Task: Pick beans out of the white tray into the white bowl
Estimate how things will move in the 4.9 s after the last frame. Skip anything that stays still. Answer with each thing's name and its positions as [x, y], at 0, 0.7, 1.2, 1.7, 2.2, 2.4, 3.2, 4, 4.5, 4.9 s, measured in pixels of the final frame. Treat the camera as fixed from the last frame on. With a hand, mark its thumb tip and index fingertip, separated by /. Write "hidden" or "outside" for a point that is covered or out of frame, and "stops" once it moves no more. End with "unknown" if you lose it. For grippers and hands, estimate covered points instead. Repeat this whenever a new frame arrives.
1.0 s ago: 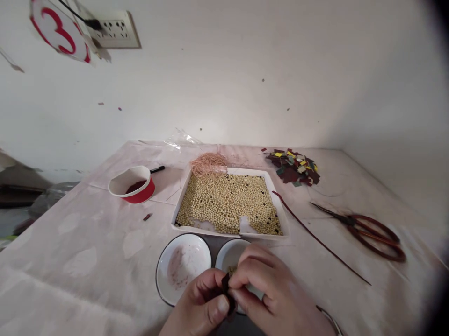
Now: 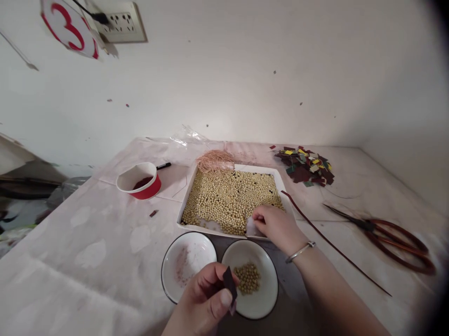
left hand: [227, 294]/[235, 294] [228, 298]/[235, 294] [227, 293]/[231, 300] [226, 293]/[235, 289] [227, 294]/[235, 290] [227, 292]/[236, 290] [232, 304]/[238, 297] [223, 296]/[234, 299] [224, 291]/[233, 296] [229, 293]/[239, 295]
right hand: [250, 217]/[252, 218] [235, 281]/[236, 298] [247, 275]/[249, 290] [268, 226]/[264, 227] [266, 227]/[265, 230] [265, 223]/[265, 227] [236, 287]/[239, 306] [233, 287]/[237, 303] [240, 294]/[244, 303] [265, 223]/[263, 227]

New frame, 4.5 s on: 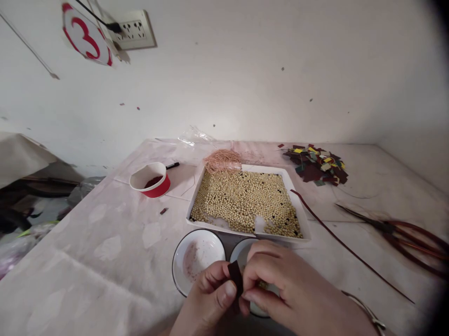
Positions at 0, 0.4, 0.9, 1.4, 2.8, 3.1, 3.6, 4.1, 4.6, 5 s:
small dark brown sandpaper piece: [236, 277] [238, 279] [241, 281] [198, 279] [187, 250] [176, 247] [248, 275] [237, 270] [241, 276] [233, 280]
left hand: [234, 285]/[242, 291] [238, 287]/[248, 290] [240, 290]/[247, 292] [196, 280]/[205, 291] [192, 267]/[195, 268] [180, 266]/[193, 252] [245, 278]/[250, 285] [239, 277]/[248, 302] [239, 286]/[228, 303] [236, 293]/[224, 313]
right hand: [249, 290]/[254, 298] [274, 222]/[271, 225] [273, 225]/[272, 229] [269, 229]/[272, 234] [266, 231]/[269, 233] [266, 230]/[269, 232] [266, 228]/[269, 231] [269, 228]/[269, 230] [264, 226]/[268, 228] [268, 223]/[271, 227]

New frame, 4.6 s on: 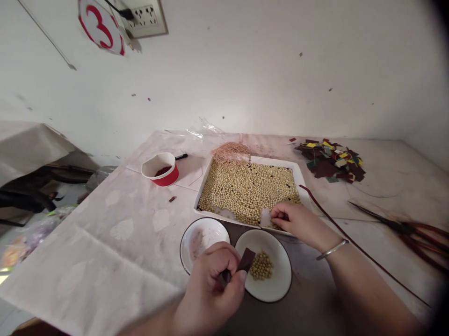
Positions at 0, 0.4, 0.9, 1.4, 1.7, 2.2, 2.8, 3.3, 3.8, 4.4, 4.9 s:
small dark brown sandpaper piece: [246, 261] [237, 264] [240, 268] [240, 278] [244, 277] [242, 269] [241, 267] [244, 266] [247, 271] [257, 273] [256, 271]
left hand: [243, 270]/[231, 284] [240, 276]/[228, 291] [247, 279]/[237, 257] [242, 288]/[242, 255] [241, 284]/[242, 259] [244, 272]/[243, 274] [243, 271]/[244, 274] [242, 264]/[241, 266] [243, 267]/[242, 272] [249, 274]/[249, 275] [248, 272]/[248, 278]
right hand: [269, 218]/[274, 221] [274, 215]/[277, 220] [280, 210]/[282, 214] [249, 281]/[255, 289] [253, 272]/[255, 280] [247, 268]/[254, 280] [249, 268]/[255, 280] [268, 251]/[265, 259] [282, 214]/[280, 214] [274, 216]/[272, 219] [271, 228]/[274, 235]

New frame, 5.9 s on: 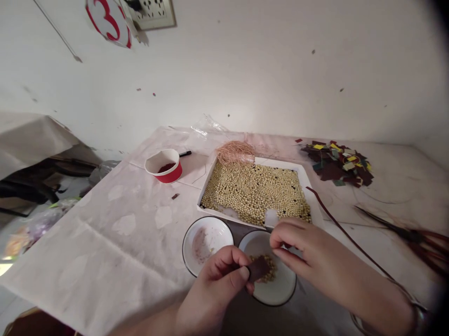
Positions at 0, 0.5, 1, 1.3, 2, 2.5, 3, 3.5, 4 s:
right hand: [278, 249]/[277, 258] [290, 215]/[286, 218] [285, 218]/[284, 223] [283, 220]/[284, 225] [271, 267]/[276, 282] [259, 268]/[262, 282] [266, 257]/[271, 271] [289, 216]/[284, 219] [282, 220]/[278, 221]

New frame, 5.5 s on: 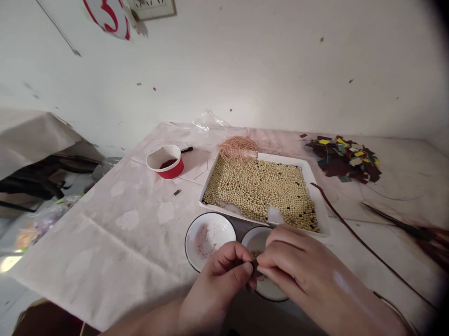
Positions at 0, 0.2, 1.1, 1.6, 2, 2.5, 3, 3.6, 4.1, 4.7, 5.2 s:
right hand: [262, 262]/[268, 283] [260, 262]/[264, 280] [263, 255]/[269, 267] [278, 234]/[273, 239] [290, 213]/[285, 214] [285, 215]/[280, 216] [286, 209]/[286, 214] [260, 272]/[260, 283] [263, 269]/[262, 281] [261, 268]/[261, 279] [277, 245]/[273, 253]

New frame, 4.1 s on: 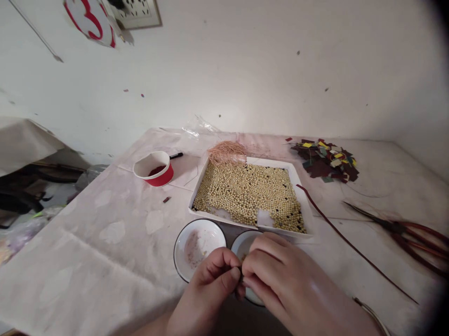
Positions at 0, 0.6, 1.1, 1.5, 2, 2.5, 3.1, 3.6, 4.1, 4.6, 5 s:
small dark brown sandpaper piece: [241, 272] [240, 271] [247, 266] [249, 267] [248, 265] [249, 267] [242, 274] [244, 271] [248, 268] stops
right hand: [251, 276]/[250, 288] [250, 275]/[249, 287] [265, 249]/[262, 258] [276, 218]/[270, 218] [268, 216]/[272, 219] [274, 218]/[277, 224] [248, 274]/[252, 289] [248, 265]/[253, 278] [259, 249]/[263, 261] [274, 226]/[273, 231] [277, 219]/[273, 219]

